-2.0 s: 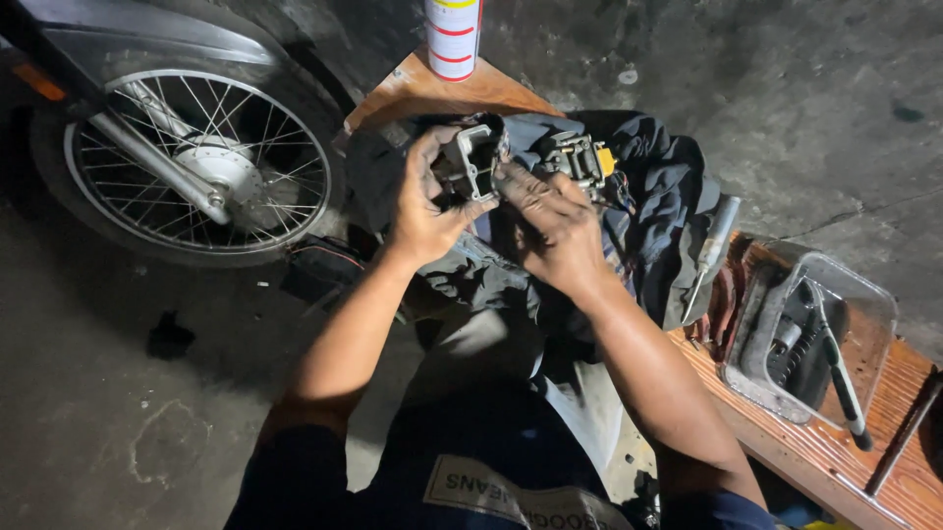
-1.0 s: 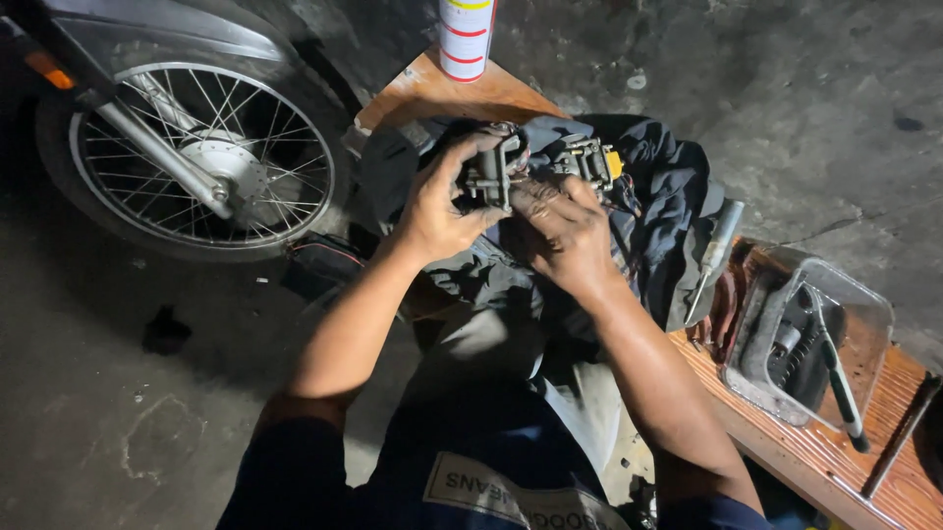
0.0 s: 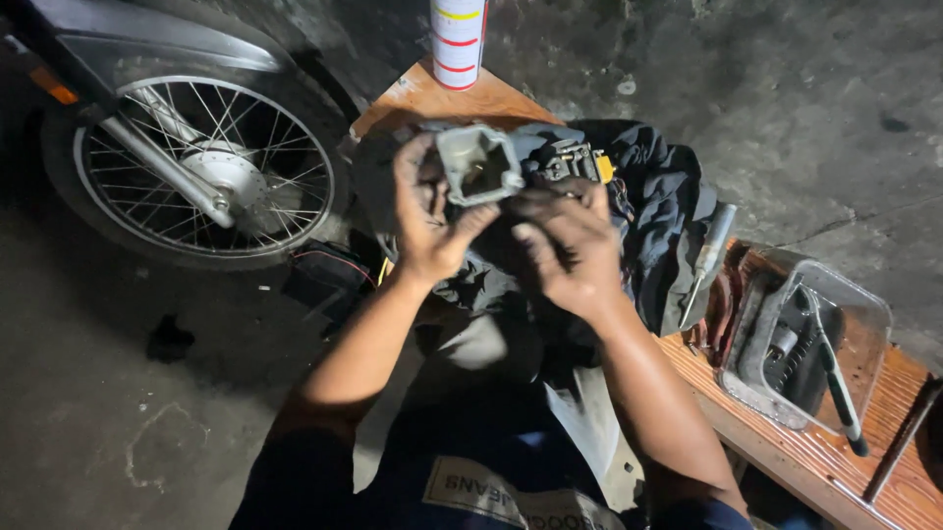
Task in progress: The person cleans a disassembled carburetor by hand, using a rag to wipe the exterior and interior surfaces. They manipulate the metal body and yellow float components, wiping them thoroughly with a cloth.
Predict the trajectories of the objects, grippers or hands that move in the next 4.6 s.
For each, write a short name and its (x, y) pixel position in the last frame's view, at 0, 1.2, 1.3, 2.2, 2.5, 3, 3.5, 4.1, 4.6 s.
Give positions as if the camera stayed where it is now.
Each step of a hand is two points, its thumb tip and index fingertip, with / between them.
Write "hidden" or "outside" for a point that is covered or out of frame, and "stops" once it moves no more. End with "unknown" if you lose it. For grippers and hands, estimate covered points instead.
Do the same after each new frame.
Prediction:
metal carburetor float bowl: (477, 165) (713, 240) (709, 241) (748, 274) (744, 272) (730, 247) (726, 209) (678, 208) (673, 210)
carburetor body with yellow floats: (575, 166) (584, 165) (582, 166) (660, 235) (653, 234) (648, 227) (646, 222) (636, 222) (633, 227)
blue-gray rag with plaid lining: (528, 236) (514, 208) stops
left hand: (490, 208)/(427, 139) (586, 221)/(581, 139) (575, 216)/(580, 137) (673, 286)/(644, 192) (667, 280)/(635, 192) (660, 265)/(629, 181) (667, 267)/(615, 178) (657, 266)/(614, 180) (658, 267)/(618, 180)
right hand: (521, 225)/(515, 216) (741, 272)/(731, 232) (738, 270)/(726, 231) (797, 297)/(783, 263) (787, 294)/(771, 269) (745, 284)/(772, 232) (719, 223)/(749, 192) (658, 221)/(698, 192) (654, 219)/(687, 194)

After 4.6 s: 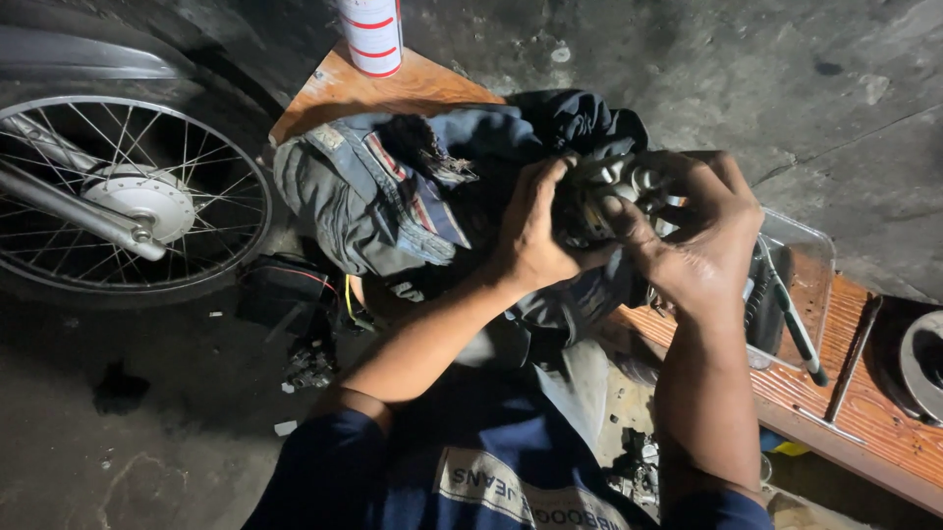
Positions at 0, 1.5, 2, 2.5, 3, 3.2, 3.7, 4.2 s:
metal carburetor float bowl: (626, 187) (633, 165) (622, 168) (609, 176) (606, 194) (605, 199) (582, 210) (608, 232)
carburetor body with yellow floats: (588, 206) (593, 194) (583, 197) (576, 194) (581, 199) (574, 198) (571, 194) (603, 186)
left hand: (618, 242)/(566, 159) (620, 233)/(578, 153) (616, 229)/(579, 149) (607, 232)/(577, 135) (587, 246)/(587, 151) (590, 225)/(565, 156) (610, 228)/(559, 168) (616, 266)/(594, 149)
right hand: (609, 200)/(638, 167) (607, 149)/(641, 148) (595, 159)/(634, 153) (589, 178)/(627, 147) (582, 212)/(630, 168) (581, 227)/(629, 180) (570, 255)/(619, 202) (640, 276)/(663, 215)

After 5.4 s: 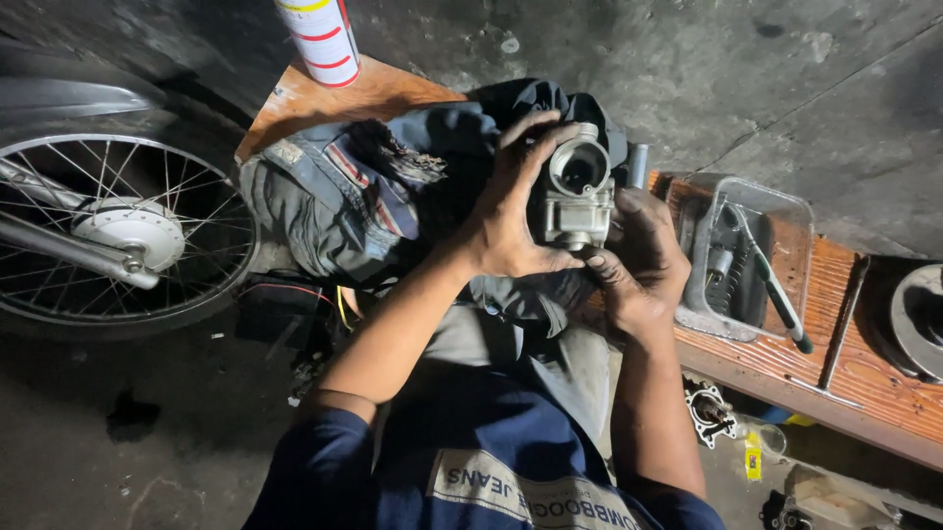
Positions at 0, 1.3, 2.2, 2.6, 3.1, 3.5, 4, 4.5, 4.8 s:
metal carburetor float bowl: (576, 221) (502, 190) (379, 221) (388, 202) (392, 201) (393, 199) (410, 206) stops
carburetor body with yellow floats: (578, 172) (479, 145) (372, 180) (379, 162) (382, 165) (380, 166) (406, 166) stops
blue-gray rag with plaid lining: (432, 200) (432, 200) (439, 209) (448, 205) (452, 202) (455, 199) (461, 202) stops
left hand: (593, 262)/(573, 126) (517, 208)/(458, 117) (394, 235)/(352, 159) (364, 212)/(368, 142) (383, 206)/(360, 152) (365, 188)/(373, 148) (389, 203)/(409, 154) (400, 213)/(419, 153) (398, 222)/(412, 157)
right hand: (597, 251)/(624, 200) (624, 235)/(643, 216) (462, 162)/(481, 181) (408, 227)/(408, 197) (395, 222)/(419, 184) (413, 213)/(422, 217) (432, 198)/(436, 169) (452, 214)/(439, 179) (441, 215)/(443, 200)

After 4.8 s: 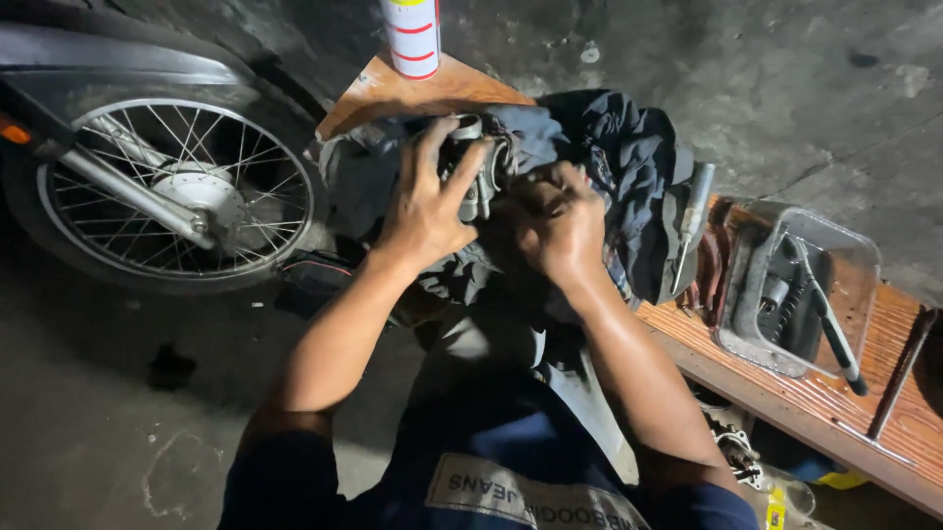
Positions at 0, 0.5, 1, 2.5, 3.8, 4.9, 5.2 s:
metal carburetor float bowl: (479, 193) (474, 154) (646, 222) (681, 202) (664, 186) stops
carburetor body with yellow floats: (477, 158) (440, 112) (642, 170) (657, 179) (628, 200) stops
blue-gray rag with plaid lining: (523, 199) (526, 196) (495, 186) stops
left hand: (461, 206)/(490, 144) (498, 175)/(406, 90) (652, 266)/(627, 138) (693, 232)/(676, 175) (678, 179)/(673, 173) stops
right hand: (503, 205)/(508, 191) (571, 227)/(562, 230) (658, 293)/(675, 287) (684, 331)/(705, 331) (709, 177)/(716, 170) (703, 188)/(702, 192) (702, 189)/(703, 195)

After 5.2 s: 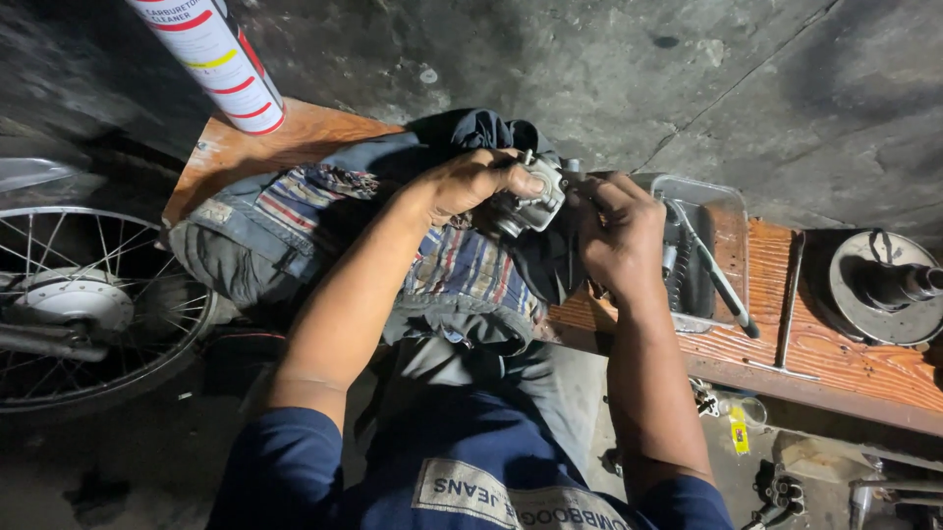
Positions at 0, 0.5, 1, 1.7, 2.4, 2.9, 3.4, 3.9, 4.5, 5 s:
metal carburetor float bowl: (536, 193) (539, 190) (541, 191) (535, 178) (545, 182) (553, 179) stops
carburetor body with yellow floats: (508, 215) (513, 212) (516, 210) (520, 199) (524, 194) (525, 178) stops
left hand: (542, 180)/(540, 176) (540, 175)/(539, 171) (530, 182)/(530, 173) (534, 160)/(533, 163) (555, 164)/(523, 154) (552, 162)/(510, 161) (554, 163)/(505, 162) (564, 168)/(510, 167) stops
right hand: (569, 192)/(571, 198) (614, 277)/(621, 262) (601, 292)/(608, 280) (593, 301)/(603, 283) (584, 230)/(593, 221) (547, 213)/(558, 208) (548, 213)/(562, 214) (555, 215)/(558, 213) (545, 233)/(547, 220) (531, 248)/(547, 217)

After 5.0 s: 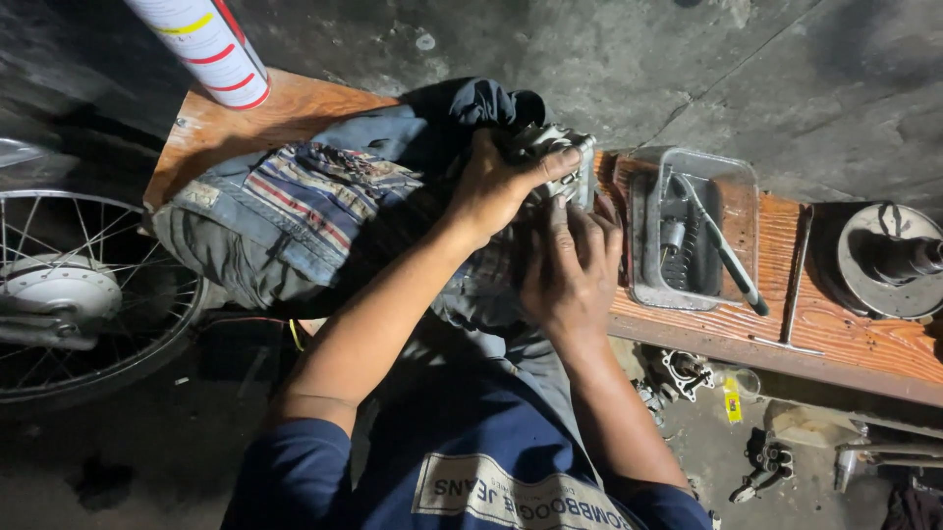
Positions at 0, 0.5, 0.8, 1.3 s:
right hand: (538, 231)/(555, 199) (617, 234)/(628, 209) (670, 241)/(675, 214) (554, 240)/(607, 195)

